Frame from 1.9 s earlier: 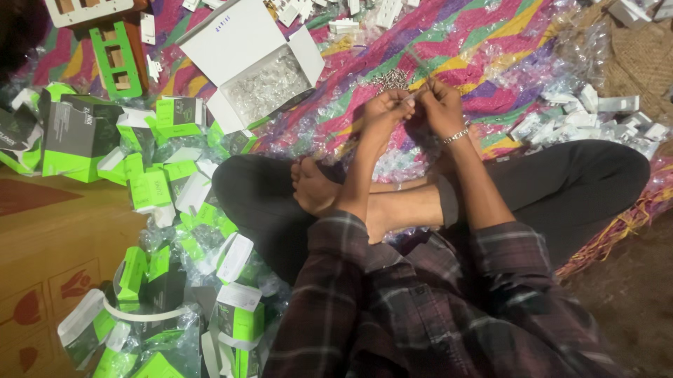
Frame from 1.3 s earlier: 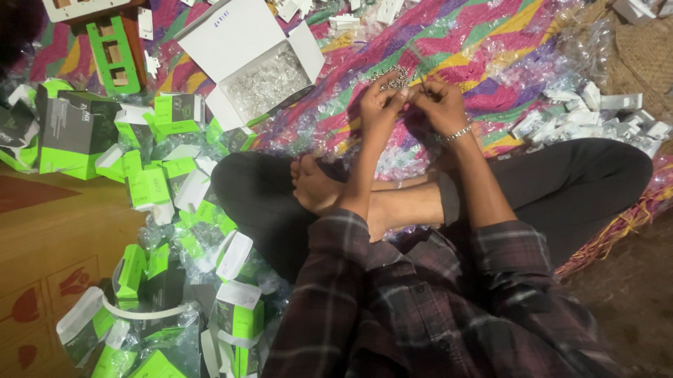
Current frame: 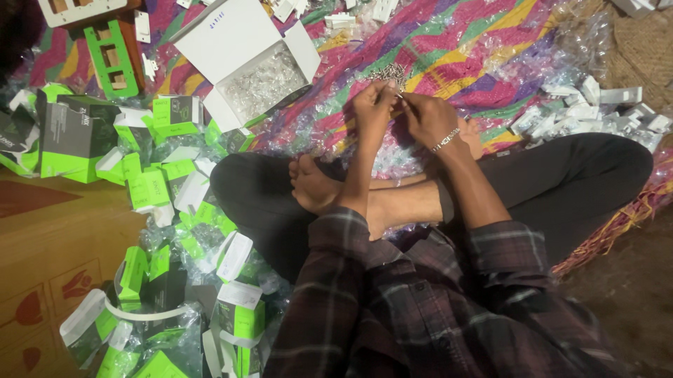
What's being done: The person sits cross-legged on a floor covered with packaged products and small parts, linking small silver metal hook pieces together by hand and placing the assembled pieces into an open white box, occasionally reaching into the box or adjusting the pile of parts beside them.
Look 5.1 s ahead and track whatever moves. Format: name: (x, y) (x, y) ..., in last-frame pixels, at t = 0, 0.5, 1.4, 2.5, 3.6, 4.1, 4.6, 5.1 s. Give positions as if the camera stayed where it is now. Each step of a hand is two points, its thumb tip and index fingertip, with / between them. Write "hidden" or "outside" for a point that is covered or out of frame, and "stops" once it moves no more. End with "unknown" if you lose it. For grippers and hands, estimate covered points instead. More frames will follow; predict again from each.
thin metal pick tool: (403, 99) (407, 95) (414, 87) (448, 67) (406, 100) (396, 111) (428, 79) (429, 75)
small clear packet of metal parts: (395, 93) (396, 99) (390, 95) (372, 84) hidden hidden hidden hidden
small clear packet of metal parts: hidden hidden hidden hidden (269, 65) (269, 66) (397, 81) (408, 89)
left hand: (394, 81)/(397, 82) (394, 97)/(396, 93) (394, 102)/(395, 97) (377, 79)/(366, 58) (279, 68)/(276, 62) (277, 61)/(273, 56) (404, 92)/(397, 63) (411, 94)/(410, 93)
right hand: (404, 104)/(401, 97) (399, 105)/(398, 102) (395, 93)/(391, 99) (427, 63)/(424, 78) (393, 111)/(392, 102) (391, 121)/(388, 110) (403, 85)/(403, 84) (410, 79)/(411, 90)

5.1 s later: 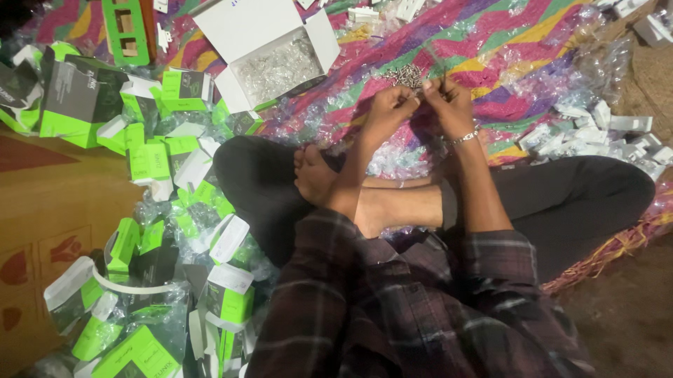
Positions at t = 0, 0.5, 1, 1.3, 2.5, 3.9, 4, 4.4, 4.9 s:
thin metal pick tool: (443, 82) (440, 87) (452, 78) (436, 87) hidden hidden hidden (441, 75) (422, 71)
small clear packet of metal parts: (420, 93) (416, 93) (421, 90) (412, 90) (416, 108) (386, 89) (391, 81) (385, 81) (395, 90)
left hand: (422, 98)/(421, 98) (414, 93)/(415, 81) (422, 90)/(425, 83) (410, 77)/(418, 89) (407, 122)/(416, 119) (393, 102)/(391, 105) (394, 88)/(399, 72) (382, 85)/(382, 85) (395, 102)/(391, 101)
right hand: (423, 84)/(423, 94) (423, 94)/(421, 94) (430, 87)/(427, 85) (419, 85)/(423, 95) (432, 72)/(429, 74) (459, 54)/(456, 58) (438, 62)/(437, 68) (432, 63)/(426, 72) (412, 64)/(406, 69)

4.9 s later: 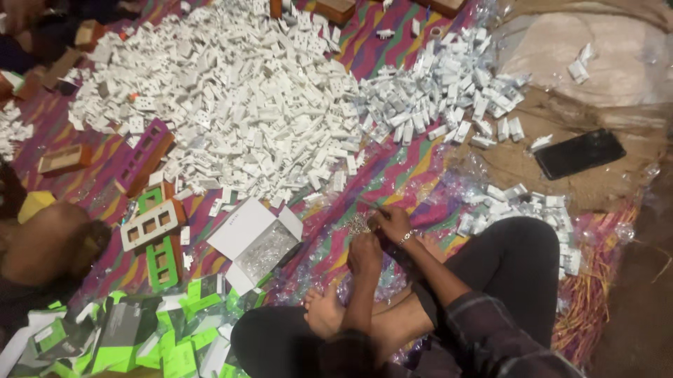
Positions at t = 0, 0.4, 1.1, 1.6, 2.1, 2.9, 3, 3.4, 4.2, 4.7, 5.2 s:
thin metal pick tool: (381, 211) (375, 215) hidden hidden hidden hidden (393, 223) (394, 224) (388, 235) (392, 228) (396, 222)
small clear packet of metal parts: hidden hidden hidden (269, 243) (258, 240) (379, 233) (380, 231) (384, 234) (383, 236) (383, 234) (386, 229)
left hand: (373, 240)/(370, 241) (377, 251)/(377, 245) (283, 235)/(270, 229) (270, 238)/(267, 241) (265, 241)/(265, 236) (386, 236)/(371, 218) (385, 233)/(379, 220) (378, 225)/(385, 231) (382, 228)/(384, 227) (384, 236)/(374, 226) (387, 228)/(391, 229)
right hand: (370, 210)/(369, 215) (366, 216)/(367, 212) (366, 272)/(364, 265) (364, 252)/(365, 251) (351, 248)/(353, 244) (379, 231)/(380, 230) (380, 228)/(379, 217) (385, 225)/(385, 228) (391, 238)/(389, 234) (378, 235)/(378, 237) (383, 226)/(381, 232)

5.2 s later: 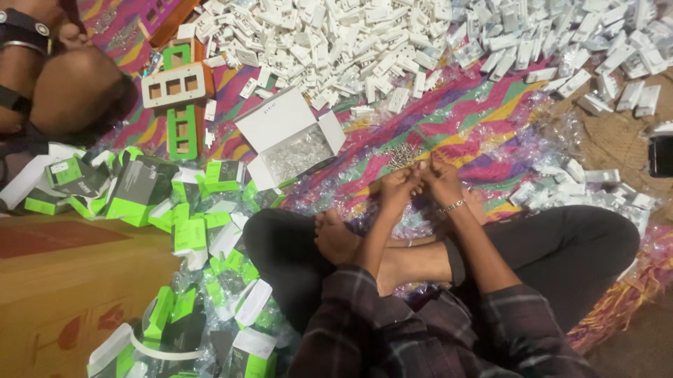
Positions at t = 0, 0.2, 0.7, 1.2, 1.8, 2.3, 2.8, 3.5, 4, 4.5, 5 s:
thin metal pick tool: (431, 164) (435, 161) (444, 154) (441, 155) (435, 158) (422, 164) hidden hidden hidden (424, 157) (418, 165)
small clear packet of metal parts: (419, 168) (430, 194) (404, 159) (400, 162) (387, 160) (408, 159) (409, 160) (412, 155) (411, 157) (406, 159) (404, 163)
left hand: (419, 167)/(423, 170) (437, 195)/(434, 198) (402, 165)/(402, 150) (400, 161)/(399, 159) (389, 158)/(386, 144) (408, 161)/(405, 144) (406, 157)/(406, 147) (405, 152)/(405, 147) (407, 153)/(408, 145) stops
right hand: (416, 164)/(411, 169) (450, 144)/(442, 156) (432, 144)/(426, 157) (430, 147)/(423, 158) (423, 149)/(419, 157) (411, 161)/(415, 158) (415, 152)/(418, 149) (415, 149)/(416, 143) (414, 150)/(414, 144) (411, 157)/(413, 151) (409, 164)/(411, 153)

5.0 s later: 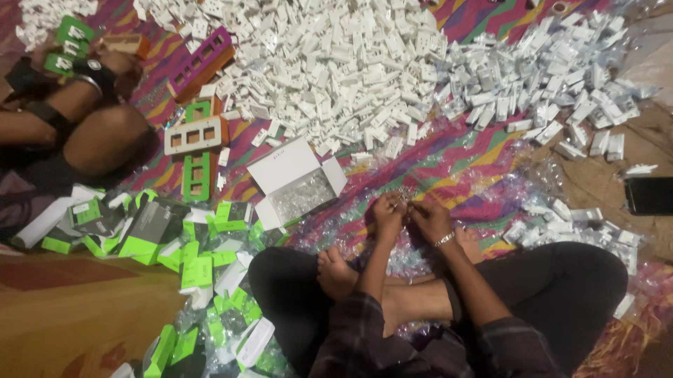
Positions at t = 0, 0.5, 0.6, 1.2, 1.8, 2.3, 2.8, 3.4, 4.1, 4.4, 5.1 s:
thin metal pick tool: (416, 207) (422, 203) (424, 203) (421, 249) (403, 212) (402, 223) (415, 202) (426, 204) (430, 191) (417, 207) (417, 212)
small clear packet of metal parts: (403, 205) (409, 204) (410, 205) (387, 198) hidden hidden hidden hidden hidden hidden hidden
small clear packet of metal parts: hidden hidden hidden hidden hidden (291, 190) (361, 185) (410, 206) (408, 203) (411, 203) (413, 209)
left hand: (407, 195)/(402, 185) (416, 202)/(396, 177) (418, 201)/(398, 175) (390, 190)/(396, 202) (318, 199)/(305, 183) (295, 185)/(290, 179) (357, 178)/(361, 177) (406, 203)/(411, 204) (410, 200)/(412, 201) (410, 197)/(413, 197) (409, 204)/(412, 200)
right hand: (408, 206)/(409, 196) (405, 207)/(414, 206) (405, 206)/(411, 210) (424, 256)/(419, 243) (403, 219)/(408, 215) (403, 234)/(401, 228) (405, 202)/(405, 194) (410, 206)/(414, 216) (430, 195)/(427, 190) (422, 213)/(417, 206) (420, 215)/(414, 207)

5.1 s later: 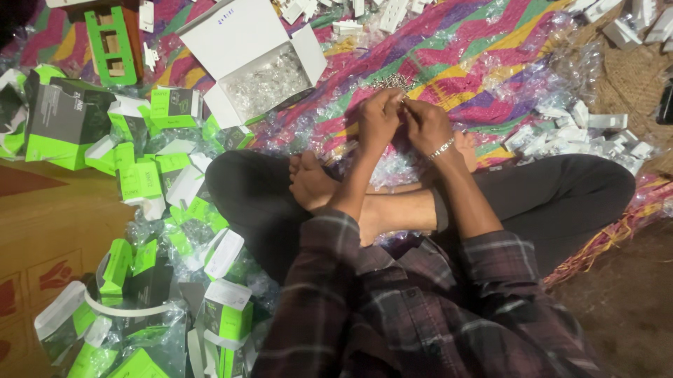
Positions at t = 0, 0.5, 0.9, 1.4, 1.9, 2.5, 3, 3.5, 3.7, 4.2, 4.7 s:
thin metal pick tool: (405, 105) (416, 96) (425, 89) (436, 94) (454, 87) (478, 77) (396, 100) (393, 99) (405, 92) (423, 78) hidden
small clear packet of metal parts: (401, 102) (401, 94) (408, 97) (420, 100) (402, 95) (380, 88) (386, 93) (384, 91) (386, 92) (373, 91) (359, 90)
left hand: (397, 95)/(401, 90) (402, 91)/(399, 87) (411, 98)/(413, 103) (422, 105)/(420, 116) (423, 168)/(416, 170) (383, 86)/(371, 109) (384, 86)/(381, 104) (390, 89)/(381, 106) (375, 75)/(381, 97) (375, 85)/(382, 93) (349, 69)/(360, 69)
right hand: (407, 110)/(402, 100) (402, 96)/(397, 88) (407, 93)/(409, 96) (422, 85)/(418, 96) (510, 59)/(498, 70) (456, 64)/(451, 77) (394, 104)/(394, 91) (389, 106)/(393, 108) (396, 92)/(394, 89) (404, 76)/(402, 83) (392, 128)/(393, 125)

